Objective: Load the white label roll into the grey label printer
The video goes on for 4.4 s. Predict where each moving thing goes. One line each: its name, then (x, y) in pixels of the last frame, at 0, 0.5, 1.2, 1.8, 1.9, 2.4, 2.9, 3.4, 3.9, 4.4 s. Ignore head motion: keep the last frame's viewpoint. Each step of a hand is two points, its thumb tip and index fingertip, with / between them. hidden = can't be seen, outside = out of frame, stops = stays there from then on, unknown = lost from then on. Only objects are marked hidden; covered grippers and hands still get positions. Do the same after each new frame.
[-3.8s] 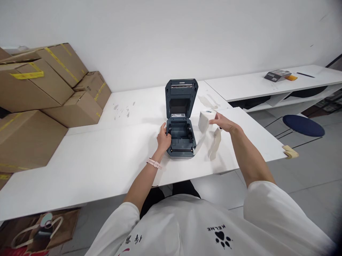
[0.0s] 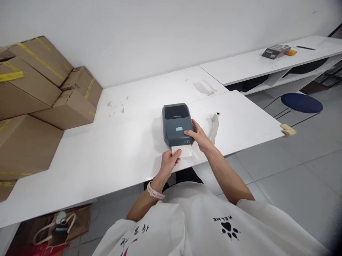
grey label printer with hinged lid: (178, 124) (178, 124) (179, 121) (176, 109) stops
large white label roll: (176, 121) (176, 121) (176, 121) (176, 121) (176, 121) (183, 115) (205, 106) (203, 109) stops
small white paper roll: (216, 117) (216, 117) (216, 117) (216, 117) (216, 117) (216, 117) (216, 117) (214, 118) (174, 120) (174, 125)
left hand: (181, 150)/(178, 160) (165, 133)/(163, 128) (157, 124)/(162, 117) (168, 128)/(165, 122) (167, 128)/(165, 122) (167, 127)/(165, 122) (166, 127)/(165, 122) (166, 128)/(165, 122) (167, 127)/(166, 123) (169, 127)/(165, 122)
right hand: (184, 130)/(189, 118) (187, 127)/(192, 116) (198, 117)/(195, 104) (174, 84)/(176, 70) (171, 106)/(169, 100) (187, 125)/(175, 110) (203, 112)/(202, 99) (215, 122)/(212, 119) (175, 124)/(172, 120) (179, 135)/(175, 135)

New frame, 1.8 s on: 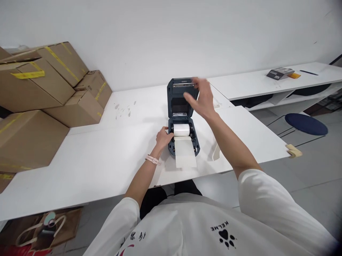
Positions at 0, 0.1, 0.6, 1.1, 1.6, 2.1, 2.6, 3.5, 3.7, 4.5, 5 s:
grey label printer with hinged lid: (183, 118) (183, 119) (183, 119) (183, 119) (183, 119) (183, 119) (183, 119) (183, 119) (183, 119) (183, 119) (183, 134)
large white label roll: (182, 130) (182, 130) (189, 125) (211, 118) (210, 121) stops
small white paper roll: (222, 130) (222, 130) (222, 130) (222, 130) (219, 130) (179, 128) (179, 133) stops
left hand: (172, 135)/(170, 129) (171, 135)/(170, 129) (171, 134)/(170, 129) (170, 134)/(169, 129) (171, 135)/(170, 130) (172, 135)/(170, 130) (174, 134)/(170, 129) (177, 132)/(171, 128) (177, 133)/(171, 127) (178, 142)/(172, 135) (165, 133)/(167, 133)
right hand: (184, 95)/(186, 82) (178, 115)/(177, 109) (193, 135)/(182, 119) (208, 123)/(208, 111) (220, 135)/(216, 131) (180, 132)/(176, 128) (184, 144)/(179, 143) (186, 151)/(181, 147) (186, 152)/(181, 147) (209, 82)/(204, 76) (194, 136)/(191, 125)

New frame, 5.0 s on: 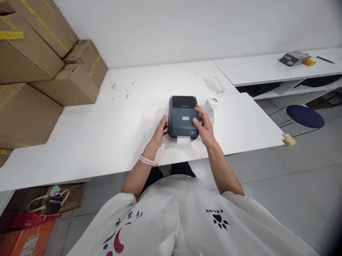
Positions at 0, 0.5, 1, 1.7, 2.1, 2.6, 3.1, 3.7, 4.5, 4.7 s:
grey label printer with hinged lid: (183, 117) (183, 117) (183, 117) (186, 114) (185, 103) stops
large white label roll: (212, 105) (212, 105) (212, 105) (212, 105) (212, 105) (212, 105) (212, 105) (212, 105) (198, 97) (181, 110)
small white paper roll: (182, 117) (182, 117) (182, 117) (182, 117) (182, 117) (181, 115) (232, 123) (219, 118) stops
left hand: (165, 115)/(167, 116) (179, 123)/(174, 119) (185, 139)/(181, 147) (161, 109)/(170, 107) (175, 114)/(170, 107) (173, 119)/(171, 105) (171, 119)/(170, 105) stops
right hand: (195, 118)/(193, 108) (191, 123)/(198, 113) (190, 122)/(197, 112) (210, 113)/(204, 105) (200, 84)/(204, 71) (181, 119)/(178, 120) (230, 130)/(223, 124) (221, 118)/(221, 108) (197, 105)/(192, 91) (181, 119)/(175, 108)

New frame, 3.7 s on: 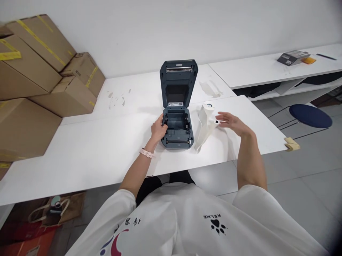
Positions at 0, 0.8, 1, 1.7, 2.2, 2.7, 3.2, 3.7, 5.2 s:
grey label printer with hinged lid: (178, 110) (178, 110) (178, 110) (178, 110) (178, 110) (179, 113) (177, 125) (177, 126) (178, 121)
large white label roll: (207, 111) (190, 106) (175, 118) (176, 121) stops
left hand: (165, 126)/(164, 113) (165, 126)/(164, 113) (165, 126)/(164, 113) (166, 125)/(164, 114) (174, 131)/(163, 120) unknown
right hand: (217, 124)/(217, 113) (189, 113)/(184, 99) (175, 127)/(169, 116) (173, 145)/(168, 139) (192, 104)/(189, 101) (186, 91)/(183, 86) (185, 132)/(187, 124) (185, 134)/(188, 123) (199, 122)/(197, 108)

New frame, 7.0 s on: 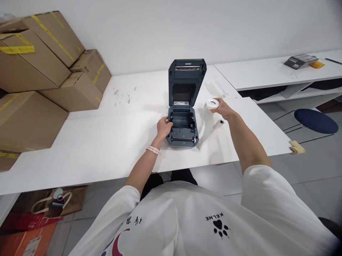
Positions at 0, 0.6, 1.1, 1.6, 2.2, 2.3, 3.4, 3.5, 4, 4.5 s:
grey label printer with hinged lid: (184, 108) (184, 108) (184, 108) (184, 108) (184, 108) (184, 108) (184, 108) (184, 108) (184, 109) (184, 125)
small white paper roll: (219, 124) (218, 124) (180, 120) (179, 122) stops
left hand: (171, 125)/(171, 118) (171, 124)/(171, 118) (172, 124)/(171, 118) (173, 125)/(169, 118) (175, 121)/(170, 118) (175, 122)/(170, 118) (177, 122)/(171, 118) (178, 125)/(172, 120) (178, 136)/(170, 126) (179, 129)/(175, 124)
right hand: (208, 112)/(211, 101) (216, 128)/(212, 125) (178, 122)/(175, 117) (181, 137)/(178, 134) (183, 141)/(178, 137) (183, 142)/(178, 137) (183, 144)/(179, 138) (184, 145)/(179, 139) (217, 67)/(200, 61) (191, 130)/(198, 118)

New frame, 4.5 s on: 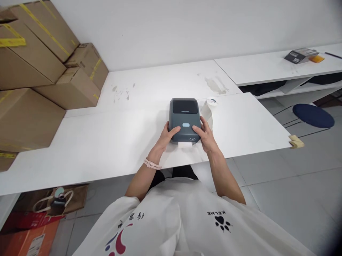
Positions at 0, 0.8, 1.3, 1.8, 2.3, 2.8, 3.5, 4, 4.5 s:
grey label printer with hinged lid: (185, 121) (184, 121) (185, 120) (186, 105) stops
large white label roll: (211, 105) (211, 105) (211, 105) (211, 105) (211, 105) (211, 105) (211, 106) (194, 100) (181, 116)
small white paper roll: (182, 119) (182, 119) (182, 119) (182, 119) (181, 120) (228, 119) (219, 119) stops
left hand: (181, 125)/(176, 120) (187, 145)/(183, 152) (159, 133)/(162, 133) (176, 119)/(170, 109) (171, 121)/(171, 108) stops
right hand: (193, 126)/(200, 114) (189, 124)/(198, 110) (201, 124)/(202, 113) (201, 79)/(207, 65) (183, 121)/(177, 118) (225, 124)/(222, 117) (213, 111)/(212, 99) (194, 105)/(193, 93) (181, 123)/(176, 112)

